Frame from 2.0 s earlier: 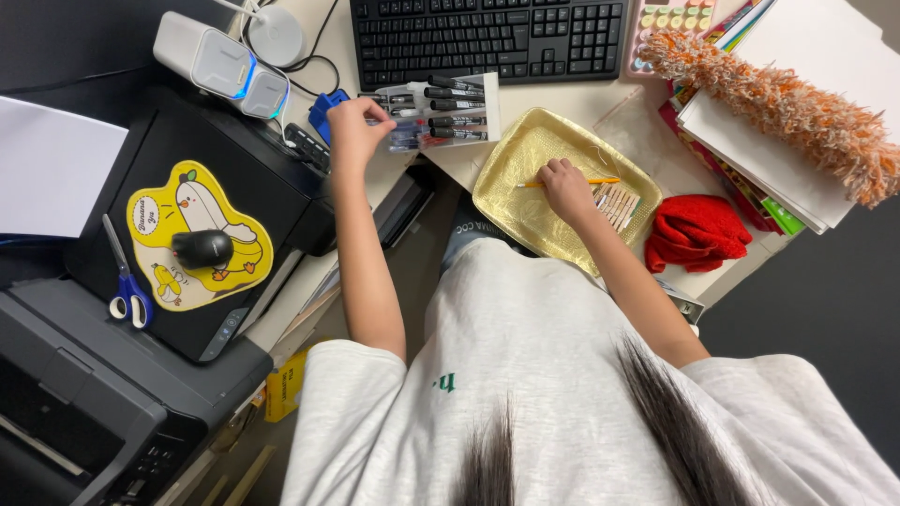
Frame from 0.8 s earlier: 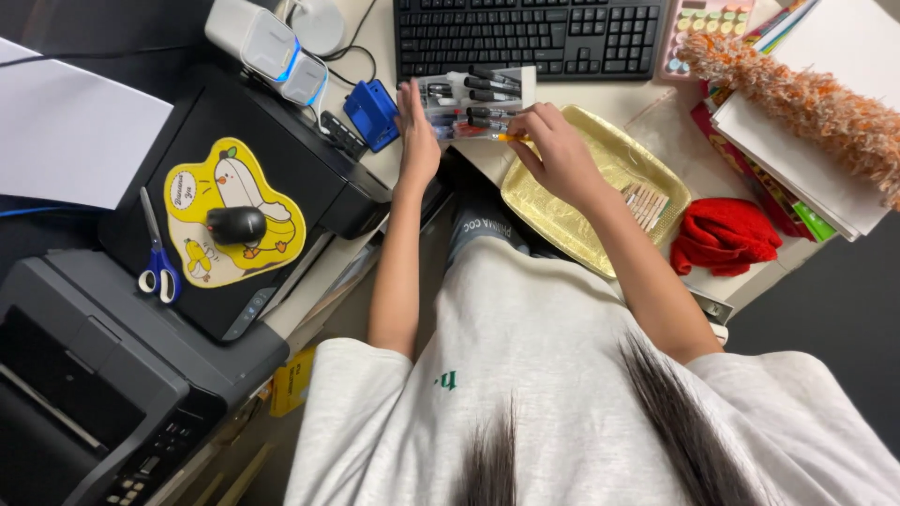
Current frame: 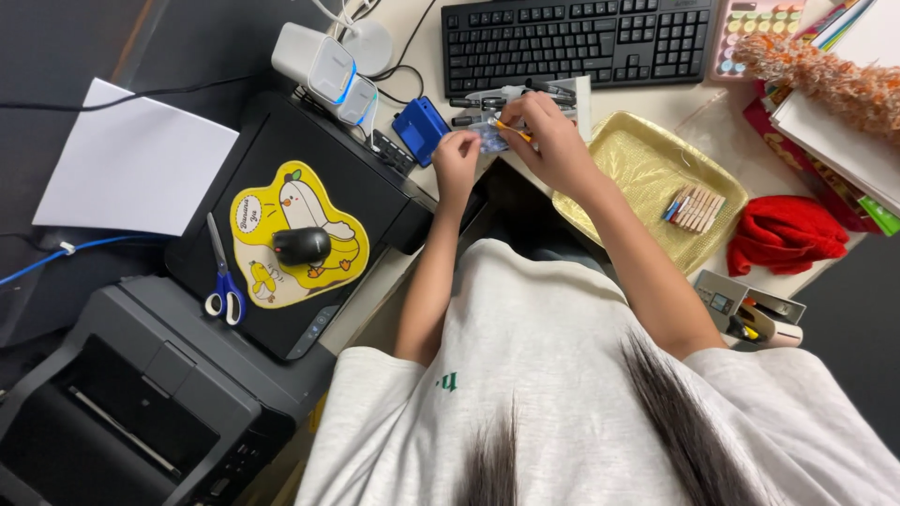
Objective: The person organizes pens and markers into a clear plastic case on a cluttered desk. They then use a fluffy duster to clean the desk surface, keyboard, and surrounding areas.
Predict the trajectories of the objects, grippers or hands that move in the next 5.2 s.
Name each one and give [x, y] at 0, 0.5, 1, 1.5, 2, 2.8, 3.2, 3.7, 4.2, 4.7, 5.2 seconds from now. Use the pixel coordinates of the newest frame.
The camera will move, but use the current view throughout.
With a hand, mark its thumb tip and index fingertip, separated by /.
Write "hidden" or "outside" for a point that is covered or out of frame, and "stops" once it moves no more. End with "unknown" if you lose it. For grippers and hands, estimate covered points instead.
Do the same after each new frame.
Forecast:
yellow pencil: [512, 131] [430, 127] [444, 146] [436, 126] stops
clear plastic pen organizer: [532, 110] [513, 107] [506, 108] [512, 116] [512, 116] [512, 116] [512, 116] [527, 124] [600, 150] [635, 175] [650, 175]
bunch of wooden clothespins: [693, 208] [693, 208] [693, 208] [693, 208] [693, 208] [702, 217] [769, 208] [769, 208] [769, 208] [769, 208] [817, 170]
left hand: [482, 141]/[477, 137] [436, 127]/[434, 123] [440, 140]/[441, 138] [434, 138]/[432, 135] [533, 157]/[535, 158] [616, 203]/[617, 204] [611, 151]/[596, 155] [588, 144]/[576, 132] [646, 173]/[624, 142] [662, 197]/[651, 178] [688, 210]/[670, 185]
right hand: [503, 137]/[508, 121] [432, 125]/[425, 102] [476, 140]/[471, 117] [503, 154]/[501, 136] [606, 198]/[623, 180] [673, 221]/[722, 196] [680, 178]/[699, 150] [621, 145]/[627, 141] [707, 189]/[692, 189] [739, 198]/[724, 213] [785, 177]/[781, 171]

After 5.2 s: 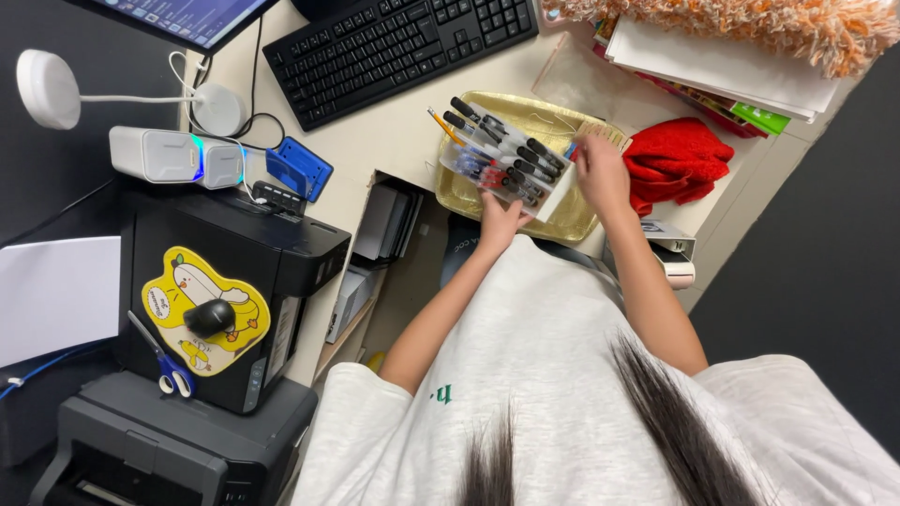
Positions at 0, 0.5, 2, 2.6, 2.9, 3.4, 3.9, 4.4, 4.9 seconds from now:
clear plastic pen organizer: [506, 159] [493, 162] [496, 140] [527, 140] [527, 140] [527, 140] [551, 142] [632, 149] [632, 149]
bunch of wooden clothespins: [596, 139] [575, 144] [564, 187] [520, 212] [506, 190] [529, 188] stops
gray metal stationery holder: [667, 253] [667, 253] [667, 253] [667, 253] [667, 253] [667, 253] [667, 253] [667, 253] [635, 212]
left hand: [521, 203]/[501, 182] [505, 200]/[482, 179] [516, 177]/[480, 161] [487, 196]/[480, 180] [477, 190]/[473, 180] [478, 177]/[470, 158] [486, 162]/[475, 149] [495, 183]/[488, 183] [549, 199]/[548, 199]
right hand: [574, 155]/[572, 147] [569, 165]/[573, 135] [545, 199]/[554, 184] [513, 208]/[516, 208] [507, 194]/[517, 184] [544, 193]/[558, 186] [573, 176]/[588, 164] [606, 209]/[645, 189] [637, 225]/[678, 197]

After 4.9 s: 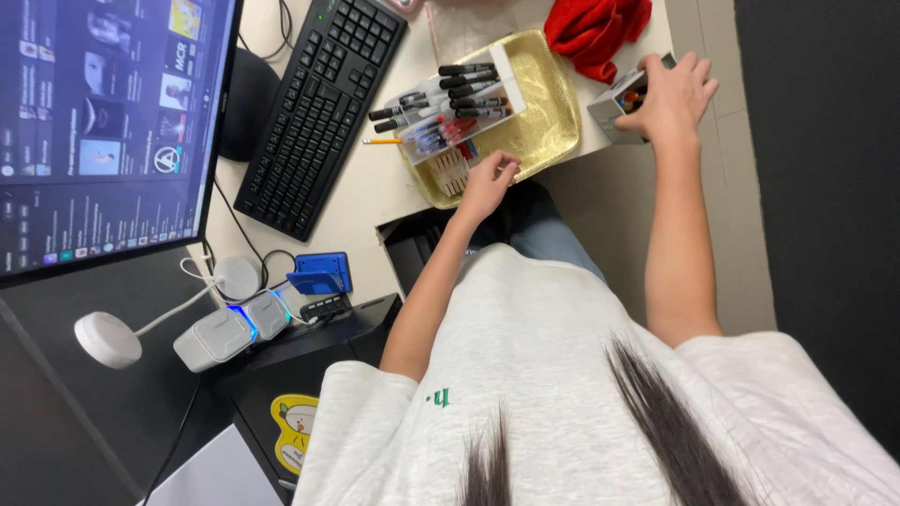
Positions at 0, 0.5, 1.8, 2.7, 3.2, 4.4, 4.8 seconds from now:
gray metal stationery holder: [636, 101] [559, 125] [646, 111] [646, 127] stops
clear plastic zip bag: [464, 24] [464, 24] [464, 24] [464, 24] [474, 38] [536, 20] [522, 7]
left hand: [514, 163]/[516, 162] [506, 159]/[491, 138] [515, 176]/[515, 162] [512, 62]/[524, 55] [467, 86]/[480, 76] [450, 133]/[457, 119] [443, 137]/[450, 123]
right hand: [625, 123]/[647, 67] [554, 148]/[569, 89] [634, 123]/[674, 80] [531, 69]/[533, 48] [506, 25]/[501, 27] [501, 34]/[497, 35] [492, 47]/[490, 49]

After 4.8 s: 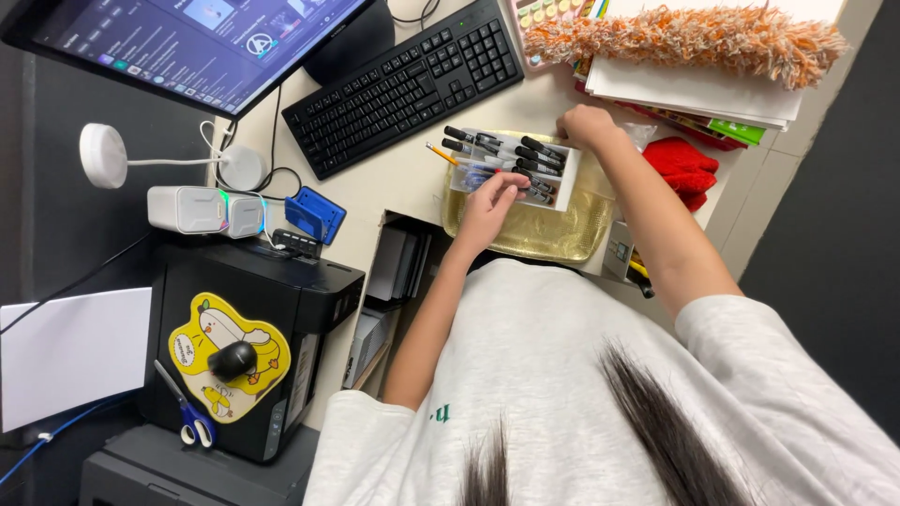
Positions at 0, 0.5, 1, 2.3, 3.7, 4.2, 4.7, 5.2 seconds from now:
black marker with red end: hidden hidden hidden hidden [526, 130] [540, 129] [559, 116] [508, 123]
blue ballpoint pen: hidden hidden hidden [533, 148] [602, 132] [610, 135] [579, 119] hidden
left hand: [516, 186]/[526, 179] [517, 184]/[527, 179] [513, 184]/[524, 177] [514, 181]/[522, 177] [522, 180]/[532, 175] [513, 177]/[524, 171] [529, 157]/[542, 151] [511, 114]/[513, 114]
right hand: [566, 138]/[563, 138] [564, 150]/[559, 136] [557, 148]/[557, 141] [558, 160]/[556, 159] [570, 132]/[563, 121] [574, 131]/[568, 117] [588, 125]/[594, 111] [545, 124]/[544, 114]

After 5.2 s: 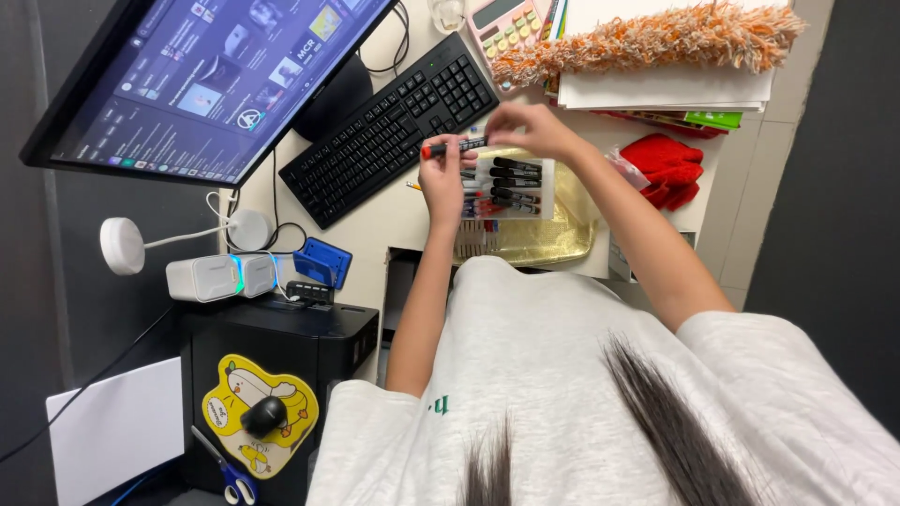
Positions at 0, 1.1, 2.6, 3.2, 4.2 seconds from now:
black marker with red end: [456, 146] [437, 180] hidden hidden hidden
blue ballpoint pen: hidden hidden [472, 146] [486, 148] [475, 170]
left hand: [454, 138]/[458, 137] [417, 151]/[417, 149] [489, 183]/[479, 164] [488, 194]/[474, 154] [440, 173]/[440, 171]
right hand: [492, 141]/[490, 133] [512, 161]/[512, 154] [493, 196]/[507, 173] [501, 167]/[496, 182] [499, 173]/[498, 162]

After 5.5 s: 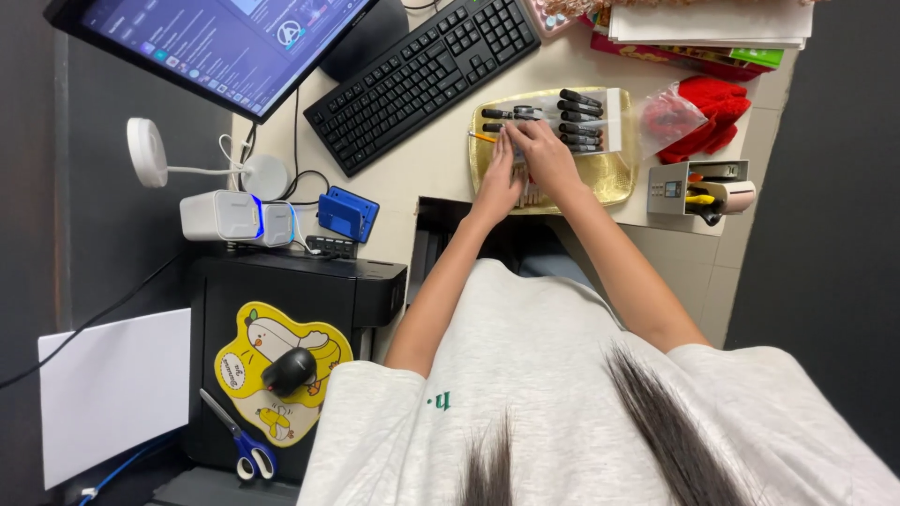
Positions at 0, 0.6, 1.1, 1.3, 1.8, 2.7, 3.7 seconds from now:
fluffy orange and white duster: [651, 7] [651, 7] [651, 7] [651, 7] [651, 7] [651, 7] [522, 61]
left hand: [523, 173]/[505, 128] [514, 180]/[493, 134] [461, 211]/[448, 184] [451, 216]/[437, 189] [501, 146]/[499, 114] outside [549, 106]/[541, 101]
right hand: [526, 148]/[508, 123] [524, 166]/[516, 123] [462, 215]/[442, 181] [457, 218]/[435, 182] [516, 156]/[510, 116] outside [576, 142]/[548, 93]

